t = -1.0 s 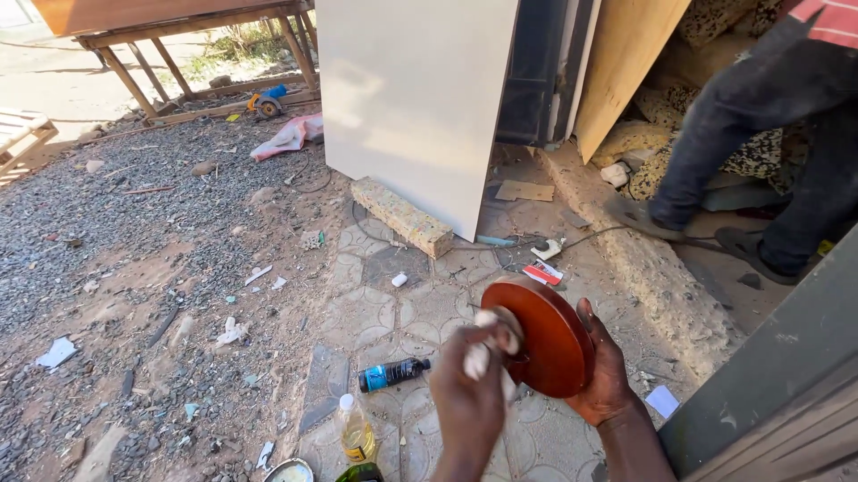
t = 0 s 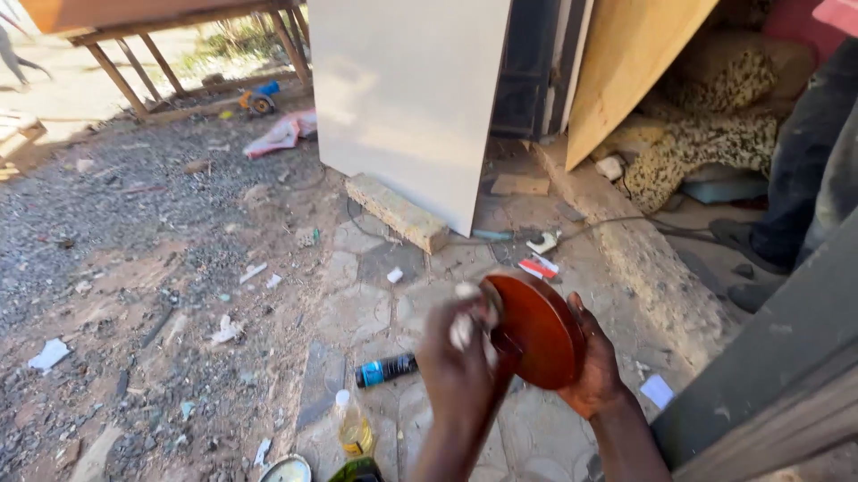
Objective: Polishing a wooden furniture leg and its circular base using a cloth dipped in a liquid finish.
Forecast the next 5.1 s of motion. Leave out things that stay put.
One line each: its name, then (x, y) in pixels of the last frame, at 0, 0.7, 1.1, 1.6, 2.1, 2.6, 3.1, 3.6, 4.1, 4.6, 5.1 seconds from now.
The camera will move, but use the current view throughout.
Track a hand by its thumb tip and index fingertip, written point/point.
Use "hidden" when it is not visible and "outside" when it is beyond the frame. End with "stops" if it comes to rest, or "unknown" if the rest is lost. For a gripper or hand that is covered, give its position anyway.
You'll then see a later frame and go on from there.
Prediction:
reddish wooden furniture leg with circular base: (528, 340) (523, 344) (522, 349) (536, 342) (535, 342) (527, 340) (545, 364) (524, 319) (536, 345) (557, 349) (533, 350)
stained white polishing cloth: (472, 317) (442, 338) (440, 360) (518, 395) (505, 399) (537, 397) (513, 344) (496, 304) (482, 273) (535, 299) (486, 271)
left hand: (486, 324)/(495, 316) (450, 357)/(453, 331) (445, 381)/(455, 352) (523, 380)/(526, 381) (513, 380)/(516, 382) (550, 403)/(549, 400) (557, 272)/(586, 257) (620, 390)/(614, 378) (492, 261)/(492, 275) (544, 313)/(556, 293) (494, 273)/(500, 274)
right hand: (574, 296)/(527, 281) (582, 294)/(541, 294) (582, 295)/(548, 298) (593, 300)/(543, 294) (589, 303)/(544, 293) (583, 302)/(527, 299) (578, 286)/(540, 280) (574, 303)/(547, 296) (589, 314)/(557, 304) stops

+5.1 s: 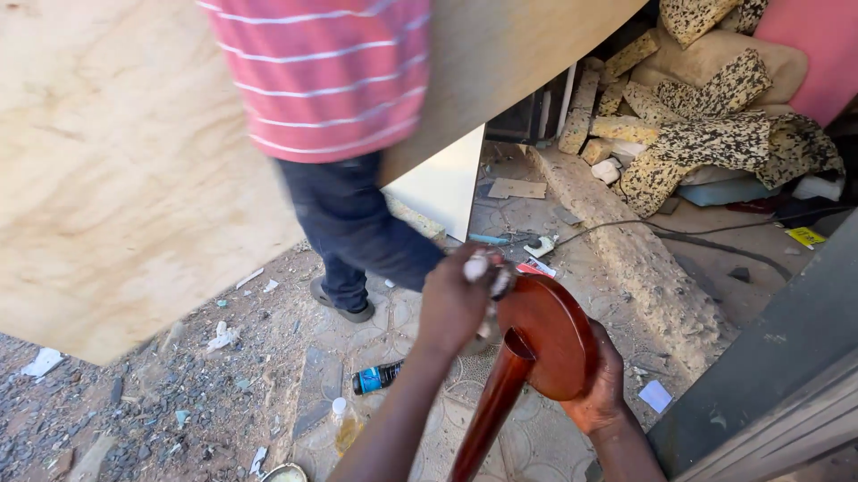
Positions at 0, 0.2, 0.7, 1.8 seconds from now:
stained white polishing cloth: (487, 273) (460, 332) (479, 346) (467, 321)
left hand: (494, 275)/(501, 276) (463, 300)/(468, 314) (486, 327)/(485, 317) (454, 354)/(475, 329)

